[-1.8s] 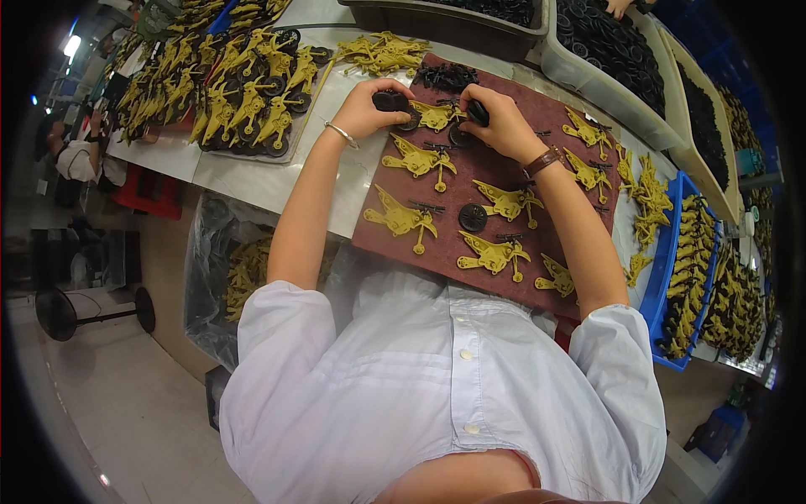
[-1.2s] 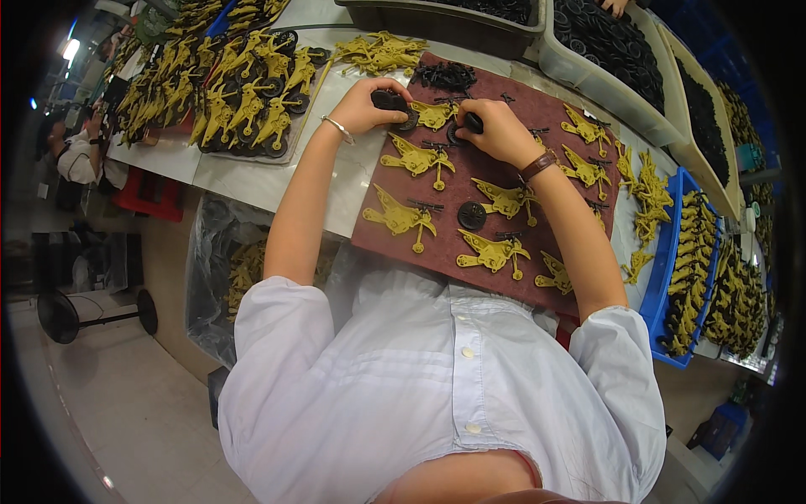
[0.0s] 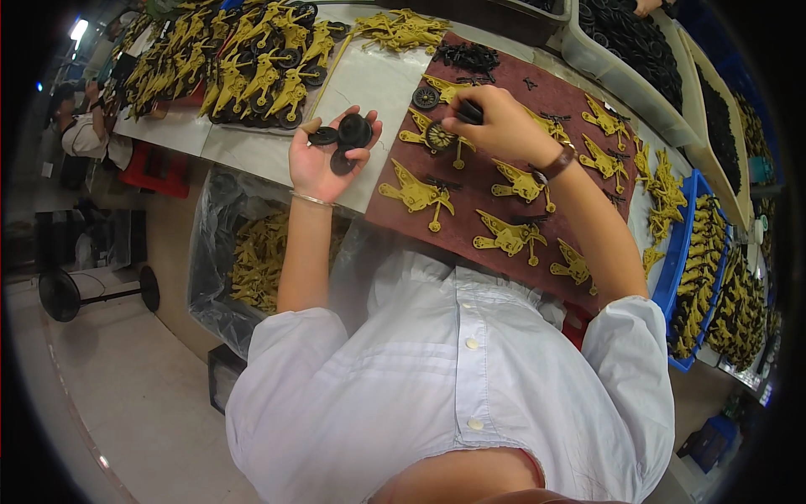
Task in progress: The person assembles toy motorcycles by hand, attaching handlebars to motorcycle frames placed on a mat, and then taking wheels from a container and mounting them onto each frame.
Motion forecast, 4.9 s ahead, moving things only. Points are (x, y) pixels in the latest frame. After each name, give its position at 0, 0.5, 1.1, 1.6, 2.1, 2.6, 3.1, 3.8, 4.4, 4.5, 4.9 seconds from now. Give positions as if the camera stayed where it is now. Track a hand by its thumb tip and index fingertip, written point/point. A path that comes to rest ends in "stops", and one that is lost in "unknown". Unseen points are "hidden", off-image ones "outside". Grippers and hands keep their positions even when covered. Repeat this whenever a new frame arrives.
black toy wheel: (438, 135) (409, 132) hidden hidden (406, 133) stops
black toy wheel: hidden hidden (405, 138) (400, 142) (463, 162) hidden hidden (464, 163) stops
black toy wheel: hidden hidden hidden hidden hidden hidden hidden hidden (390, 195) (400, 194) (436, 223)
handful of black toy wheels: (346, 136) (348, 160) (392, 143) (387, 147) (347, 191) (395, 202) (369, 206) (339, 211) (381, 207) (377, 207) (372, 225)
handful of black toy wheels: (470, 112) (437, 101) (454, 131) (447, 132) (480, 141) (411, 164) (395, 165) (396, 177) (422, 177) (439, 169) (448, 204)
left hand: (315, 119)/(356, 109) (335, 138)/(356, 128) (365, 122)/(395, 111) (346, 134)/(376, 113) (327, 161)/(344, 170) (362, 155)/(402, 166) unknown
right hand: (448, 131)/(457, 128) (416, 118)/(431, 110) (420, 140)/(432, 142) (410, 141)/(417, 145) (470, 155)/(473, 144) (393, 180)/(396, 169) (381, 183)/(386, 171) (386, 190)/(392, 178) (395, 192)/(402, 180) (408, 188)/(414, 177) (438, 215)/(442, 205)

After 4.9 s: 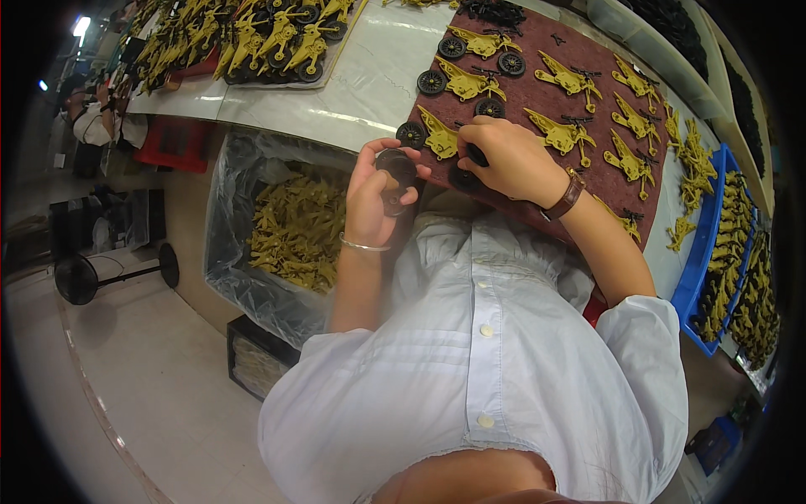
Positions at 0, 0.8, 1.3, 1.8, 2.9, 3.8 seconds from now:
black toy wheel: hidden (526, 173) (511, 194) stops
black toy wheel: hidden hidden hidden (524, 126) (539, 74) hidden
handful of black toy wheels: (395, 176) (472, 149) (454, 156) hidden hidden hidden
handful of black toy wheels: (476, 154) (563, 201) (540, 193) (579, 138) (625, 156) (602, 98)
left hand: (390, 172)/(396, 142) (466, 153)/(467, 115) (457, 166)/(458, 125) (526, 138)/(525, 99) (537, 71)/(536, 60) (558, 94)/(562, 72)
right hand: (466, 166)/(470, 155) (533, 188)/(537, 178) (528, 186)/(532, 178) (542, 136)/(545, 121) (625, 136)/(614, 123) (583, 101)/(590, 91)

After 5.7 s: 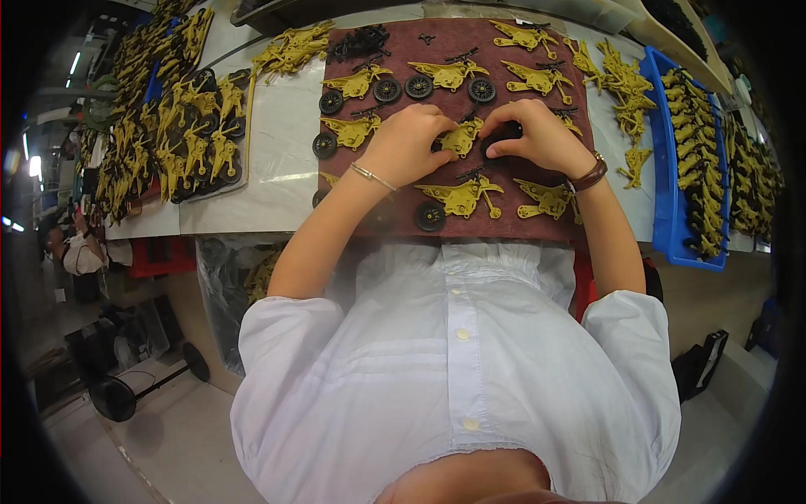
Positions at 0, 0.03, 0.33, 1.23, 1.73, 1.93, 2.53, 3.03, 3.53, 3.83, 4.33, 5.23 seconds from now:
handful of black toy wheels: (508, 130) (508, 130) (507, 129) (554, 143) (517, 207) (512, 208) hidden hidden hidden hidden hidden hidden
left hand: (449, 154)/(454, 129) (448, 154)/(454, 129) (451, 152)/(461, 119) (444, 148)/(473, 122) (451, 222)/(461, 183) (449, 219)/(459, 183) (451, 218)/(462, 180) (450, 215)/(462, 178) (449, 215)/(463, 177) (450, 216)/(463, 177) (450, 217)/(465, 177) (429, 205)/(417, 168)
right hand: (491, 155)/(484, 136) (491, 155)/(484, 136) (491, 150)/(489, 131) (539, 140)/(518, 112) (491, 223)/(492, 202) (486, 225)/(494, 203) (495, 212)/(506, 188) (531, 215)/(534, 183) (534, 209)/(539, 200) (530, 208)/(534, 197) (542, 195)/(548, 187) outside

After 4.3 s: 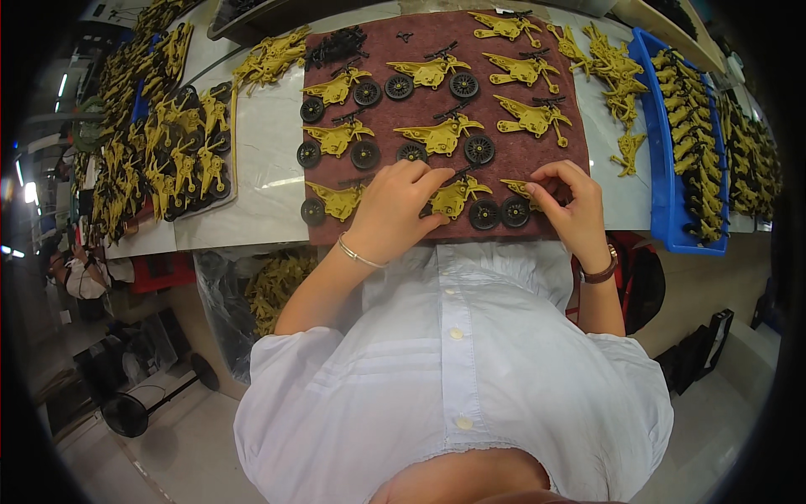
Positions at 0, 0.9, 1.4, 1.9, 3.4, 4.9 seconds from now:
handful of black toy wheels: hidden hidden outside outside (515, 86) hidden
left hand: (438, 219)/(450, 178) (415, 210)/(400, 173) (408, 202)/(394, 172) (405, 208)/(390, 177) (424, 64)/(440, 62) (494, 127)/(490, 111)
right hand: (531, 191)/(538, 182) outside outside outside (506, 88)/(529, 61) (574, 221)/(577, 203)

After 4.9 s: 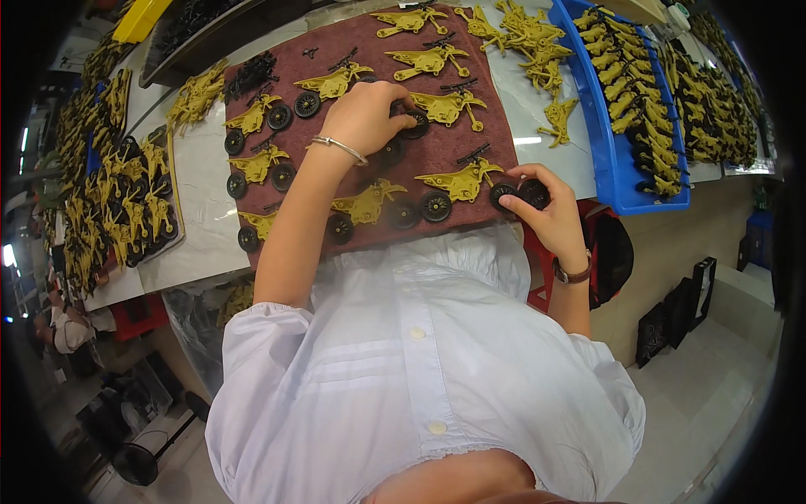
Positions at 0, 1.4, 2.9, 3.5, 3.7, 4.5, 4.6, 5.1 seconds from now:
black toy wheel: (534, 194) (481, 125) stops
black toy wheel: hidden hidden (364, 35) (398, 73) stops
black toy wheel: hidden hidden (376, 29) (465, 69) stops
left hand: (407, 122)/(403, 107) (346, 42)/(380, 40) (366, 35)/(370, 21) (403, 73)/(398, 65) (401, 74)/(395, 66) (398, 51)/(387, 42) (388, 47)/(377, 36) (351, 57)/(346, 43)
right hand: (506, 202)/(507, 182) (477, 127)/(487, 110) (395, 36)/(393, 23) (465, 72)/(456, 64) (464, 72)/(467, 64) outside outside outside

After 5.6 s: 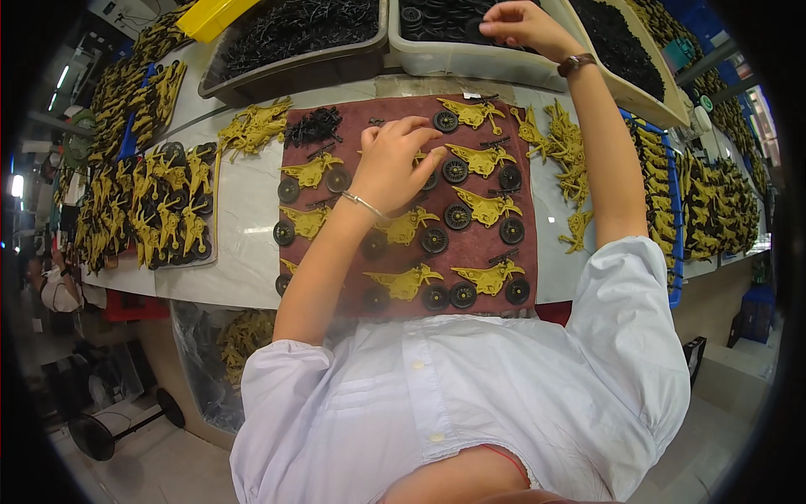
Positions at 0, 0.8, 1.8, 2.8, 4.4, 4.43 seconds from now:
black toy wheel: (480, 29) (496, 126) (492, 128) (492, 128) hidden hidden
left hand: (436, 158)/(435, 140) (504, 203)/(504, 175) (323, 200)/(321, 184) (248, 265)/(246, 254) (257, 277)/(256, 268) (258, 276)/(256, 267)
right hand: (478, 38)/(480, 35) (493, 128)/(492, 117) (442, 50)/(444, 41) (584, 74)/(580, 71) (360, 126)/(356, 117) (361, 125)/(356, 116)

